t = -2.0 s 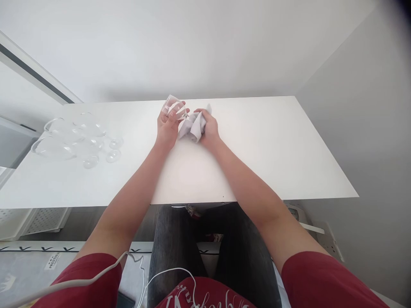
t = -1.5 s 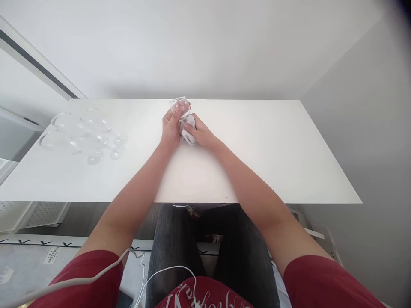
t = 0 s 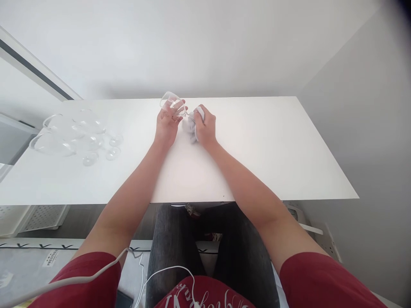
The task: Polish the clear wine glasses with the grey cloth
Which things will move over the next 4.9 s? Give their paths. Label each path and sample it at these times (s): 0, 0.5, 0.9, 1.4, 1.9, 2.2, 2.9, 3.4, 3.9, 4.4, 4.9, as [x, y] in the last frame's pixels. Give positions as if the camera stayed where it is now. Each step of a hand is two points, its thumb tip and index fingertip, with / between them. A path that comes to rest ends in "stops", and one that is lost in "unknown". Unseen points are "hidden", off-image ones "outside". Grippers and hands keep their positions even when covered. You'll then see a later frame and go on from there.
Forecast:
short clear wine glass: [174, 105] [169, 107] [182, 110] [187, 113] [176, 111] [174, 108] [167, 107] [179, 107] [182, 106] [187, 116] [191, 117]
grey cloth: [193, 124] [187, 142] [190, 118] [188, 125] [184, 131] [189, 127] [188, 120] [188, 127] [203, 104] [196, 113] [197, 114]
left hand: [168, 105]/[178, 102] [154, 102]/[175, 100] [179, 106]/[188, 104] [179, 110]/[193, 110] [169, 105]/[180, 105] [161, 102]/[177, 100] [159, 112]/[161, 87] [176, 115]/[179, 94] [188, 117]/[179, 95] [193, 125]/[192, 108] [192, 126]/[193, 110]
right hand: [195, 105]/[195, 115] [187, 112]/[190, 122] [195, 100]/[189, 112] [182, 118]/[185, 114] [182, 114]/[189, 123] [190, 109]/[193, 115] [187, 108]/[184, 117] [186, 123]/[188, 124] [202, 108]/[200, 98] [196, 111]/[193, 100] [198, 106]/[193, 107]

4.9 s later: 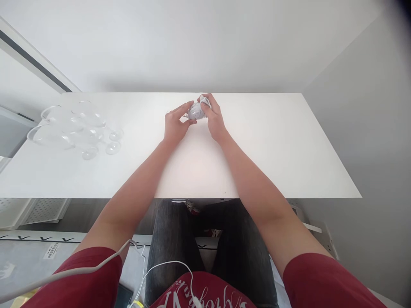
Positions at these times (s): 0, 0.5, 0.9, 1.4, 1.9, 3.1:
left hand: [194, 121]/[195, 104] [195, 122]/[196, 103] [193, 122]/[194, 105] [193, 122]/[196, 106] [194, 123]/[195, 107] [190, 110]/[196, 107]

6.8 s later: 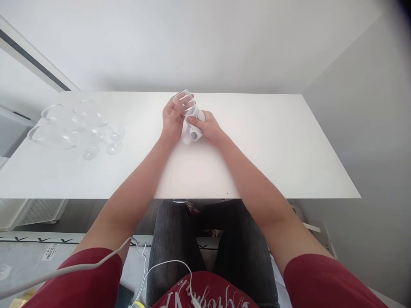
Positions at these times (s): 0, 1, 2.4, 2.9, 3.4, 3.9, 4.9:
short clear wine glass: [185, 104] [178, 99] [224, 103] [246, 106] [246, 100] stops
grey cloth: [193, 125] [201, 111] hidden hidden [141, 136] [178, 113] [193, 111]
tall clear wine glass: [94, 116] [94, 116] [94, 116] [94, 116] [96, 117] [173, 89] [176, 109]
left hand: [180, 99]/[186, 96] [179, 102]/[175, 87] [173, 98]/[175, 102] [168, 100]/[168, 121] [163, 101]/[166, 120] unknown
right hand: [185, 116]/[191, 121] [201, 97]/[202, 103] [213, 133]/[214, 125] [228, 132]/[227, 131] [116, 123]/[80, 106] [173, 96]/[172, 95] [198, 105]/[211, 113]

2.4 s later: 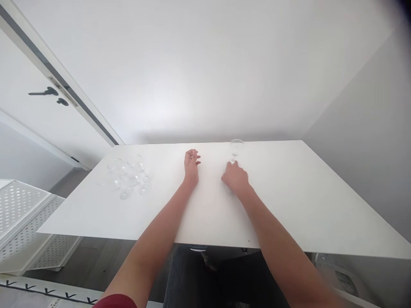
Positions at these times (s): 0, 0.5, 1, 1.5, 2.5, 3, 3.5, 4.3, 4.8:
short clear wine glass: [236, 151] [255, 154] [254, 151] stops
grey cloth: hidden hidden [170, 180] [200, 162] [212, 159] [215, 164] [212, 165] [207, 166] [207, 171]
tall clear wine glass: [139, 165] [139, 165] [141, 166] [197, 145] [197, 157] [198, 155] stops
left hand: [197, 151]/[197, 153] [192, 152]/[191, 167] [189, 152]/[189, 166] unknown
right hand: [229, 176]/[229, 169] [243, 175]/[241, 174] [154, 170]/[136, 160] [197, 151]/[196, 150] [216, 155]/[226, 160] [220, 150]/[223, 148] [214, 160]/[217, 154] [217, 154]/[222, 159] [208, 162]/[211, 145]

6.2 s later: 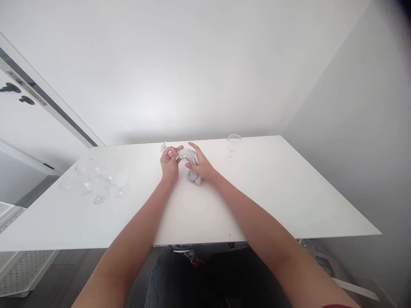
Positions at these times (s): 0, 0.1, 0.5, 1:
grey cloth: [192, 166] [194, 165] [196, 165] [210, 157]
tall clear wine glass: [183, 154] [185, 155] [187, 154] [206, 147]
left hand: [177, 148]/[177, 151] [177, 147]/[177, 151] [180, 149]/[179, 150] [184, 155]/[189, 154]
right hand: [184, 164]/[188, 144] [186, 161]/[189, 146] [188, 159]/[195, 142] [212, 142]/[215, 140]

